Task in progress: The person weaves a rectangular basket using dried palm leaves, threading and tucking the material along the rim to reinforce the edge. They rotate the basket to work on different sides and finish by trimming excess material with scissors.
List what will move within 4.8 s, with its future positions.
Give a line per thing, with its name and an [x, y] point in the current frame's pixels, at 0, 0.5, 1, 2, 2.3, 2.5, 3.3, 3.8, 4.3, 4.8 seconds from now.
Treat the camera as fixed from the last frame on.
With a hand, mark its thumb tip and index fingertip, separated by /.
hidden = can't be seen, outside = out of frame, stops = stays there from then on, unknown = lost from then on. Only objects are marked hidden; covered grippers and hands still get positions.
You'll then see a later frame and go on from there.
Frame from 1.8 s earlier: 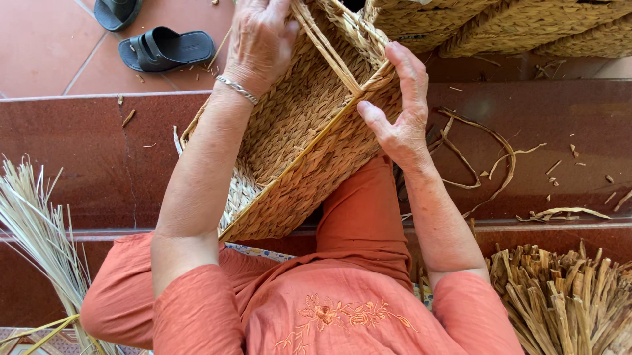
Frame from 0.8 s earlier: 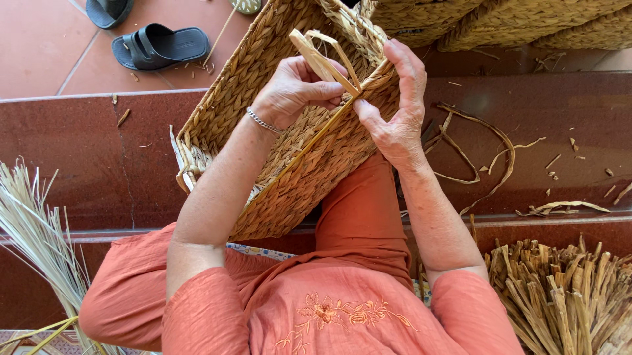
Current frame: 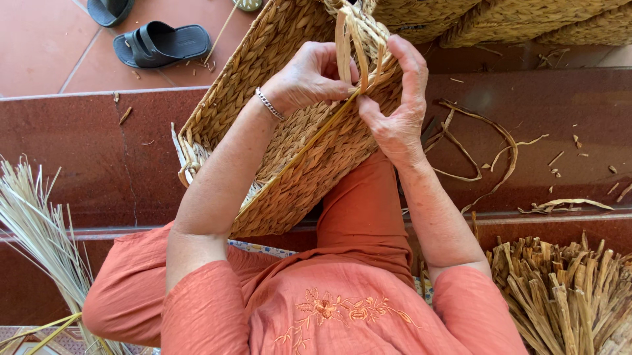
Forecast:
rectangular woven basket: [291, 118] [293, 116] [296, 114] [298, 110] [297, 108] [297, 107] [297, 106] [294, 111] stops
dried palm leaf weaving strip: [348, 47] [335, 56] [352, 86] [359, 97] [359, 93] [359, 99] [326, 158] [303, 43] [306, 48] [318, 48]
left hand: [352, 90]/[355, 78] [353, 89]/[355, 75] [352, 84]/[353, 73] [343, 84]/[345, 69] [341, 91]/[342, 76] [343, 87]/[343, 76] [355, 79]/[355, 66] [297, 23]/[294, 24] [295, 62]/[288, 22] [294, 32]/[306, 51]
right hand: [366, 98]/[391, 48] [357, 107]/[370, 98] [372, 116]/[384, 120] [351, 112]/[370, 101] [363, 110]/[360, 115] [362, 120]/[366, 120] [340, 145]/[343, 143] [356, 77]/[395, 15] [355, 89]/[400, 21] [359, 86]/[402, 23]

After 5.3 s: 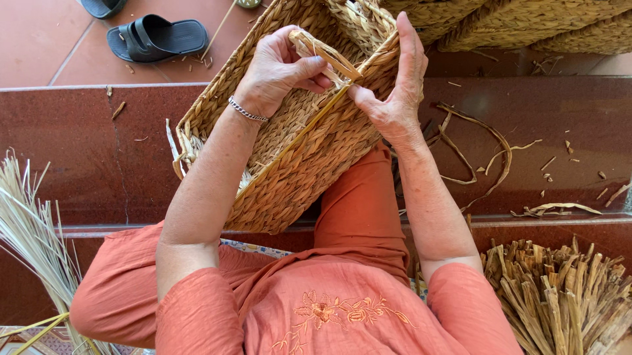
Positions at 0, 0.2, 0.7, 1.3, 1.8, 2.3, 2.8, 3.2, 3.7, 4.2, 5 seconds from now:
dried palm leaf weaving strip: [322, 53] [324, 56] [324, 59] [322, 63] [325, 60] [325, 65] [331, 61] [335, 69] [366, 122] [359, 98] [356, 91]
left hand: [322, 59]/[318, 52] [332, 70]/[323, 50] [330, 79]/[318, 5] [336, 83]/[336, 69] [337, 86]/[338, 71] [341, 83]/[344, 76] [345, 82]/[346, 73] [344, 79]/[349, 72] [345, 85]/[347, 75] [341, 87]/[345, 72] [337, 84]/[341, 49]
right hand: [357, 87]/[403, 28] [358, 89]/[404, 29] [350, 92]/[402, 29] [343, 96]/[401, 33] [352, 91]/[400, 37] [348, 87]/[404, 40] [350, 88]/[364, 84] [364, 98]/[368, 105] [391, 160]/[397, 152] [351, 123]/[375, 99] [355, 93]/[360, 93]

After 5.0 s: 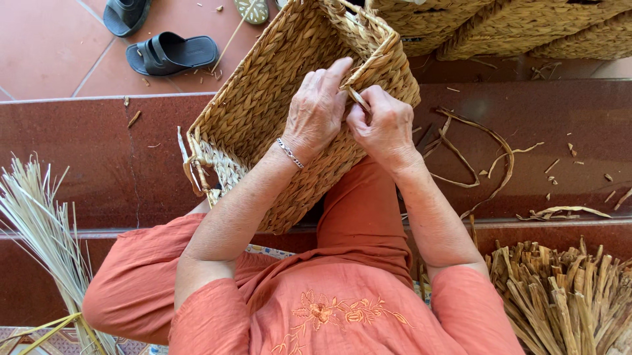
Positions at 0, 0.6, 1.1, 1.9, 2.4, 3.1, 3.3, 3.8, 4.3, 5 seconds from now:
dried palm leaf weaving strip: [358, 100] [354, 107] [344, 142] [317, 58] [318, 68] [325, 77] [327, 75] [339, 73] [335, 75] [339, 80]
left hand: [340, 93]/[343, 60] [342, 96]/[341, 91] [345, 102]/[350, 84] [314, 48]/[292, 19] [287, 34]/[284, 29] [333, 93]/[337, 82] [335, 88]/[337, 79] [344, 98]/[347, 87] [342, 95]/[345, 86] [341, 93]/[343, 83]
right hand: [358, 102]/[362, 102] [354, 124]/[361, 136] [351, 149]/[348, 152] [349, 101]/[373, 46] [351, 106]/[376, 50] [353, 106]/[376, 52] [354, 107]/[377, 53] [356, 106]/[378, 52] [346, 107]/[387, 55] [357, 109]/[362, 115]

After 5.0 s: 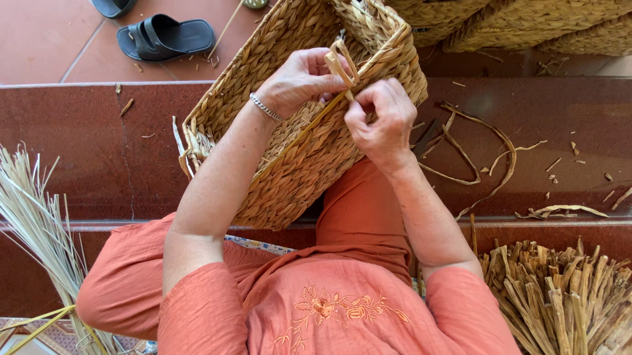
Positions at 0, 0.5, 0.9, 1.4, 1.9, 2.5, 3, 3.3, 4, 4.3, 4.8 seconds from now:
dried palm leaf weaving strip: [342, 69] [357, 120] [348, 99] [350, 105] [293, 47] [315, 60] [320, 67] [326, 78] [330, 82] stops
left hand: [344, 83]/[346, 72] [352, 80]/[349, 79] [340, 88]/[343, 74] [337, 102]/[346, 76] [319, 57]/[323, 59] [305, 64]/[310, 40] [305, 57]/[311, 67] [329, 86]/[330, 74] [343, 97]/[336, 90] [340, 99]/[339, 85] [343, 95]/[340, 89]
right hand: [360, 101]/[365, 107] [374, 155]/[375, 146] [346, 116]/[347, 128] [346, 130]/[348, 142] [343, 83]/[364, 41] [348, 87]/[369, 55] [341, 104]/[372, 49] [345, 103]/[373, 52] [347, 103]/[374, 55] [342, 109]/[377, 49] [336, 112]/[354, 103]

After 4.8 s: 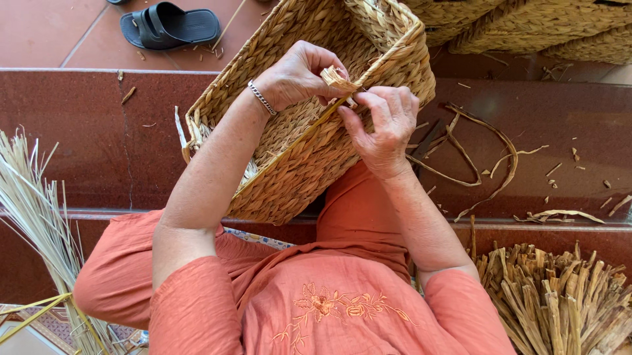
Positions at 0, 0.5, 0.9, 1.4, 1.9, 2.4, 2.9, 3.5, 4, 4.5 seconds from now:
rectangular woven basket: [306, 105] [310, 104] [309, 104] [321, 98] [325, 71] [315, 79] [311, 68] [312, 66] [310, 68] [307, 76]
dried palm leaf weaving strip: [338, 82] [346, 99] [357, 120] [372, 97] [369, 79] [368, 63] [362, 52] [360, 48] [361, 58] [360, 77]
left hand: [349, 91]/[346, 85] [349, 95]/[347, 86] [349, 90]/[352, 84] [361, 66]/[361, 51] [378, 39]/[381, 10] [418, 267]/[428, 261] [405, 246]/[406, 243] [397, 240]/[396, 240] [422, 277]/[426, 278] [345, 103]/[352, 67]
right hand: [342, 108]/[361, 100] [365, 127]/[369, 129] [371, 141]/[377, 139] [363, 100]/[370, 114] [378, 85]/[384, 100] [364, 82]/[374, 94] [358, 75]/[366, 86] [354, 67]/[366, 80] [357, 75]/[366, 84] [361, 94]/[363, 116]

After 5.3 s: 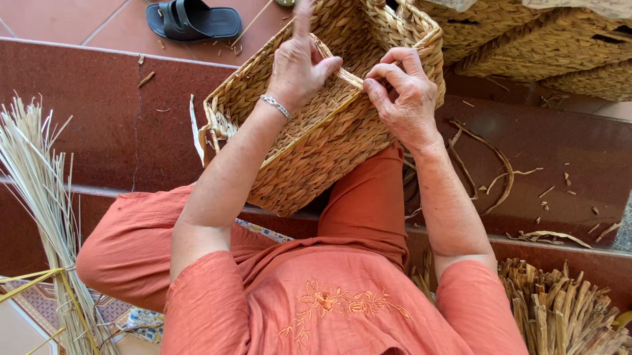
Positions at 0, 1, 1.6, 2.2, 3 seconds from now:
dried palm leaf weaving strip: [338, 67] [352, 85] [356, 86] [356, 88] [355, 83]
left hand: [335, 59]/[318, 13] [348, 85]/[354, 78] [360, 92]/[359, 86] [356, 90]/[360, 84] [360, 83]/[359, 85]
right hand: [365, 82]/[369, 78] [368, 102]/[371, 78] [366, 105]/[371, 70] [361, 105]/[381, 92] [360, 100]/[367, 99]

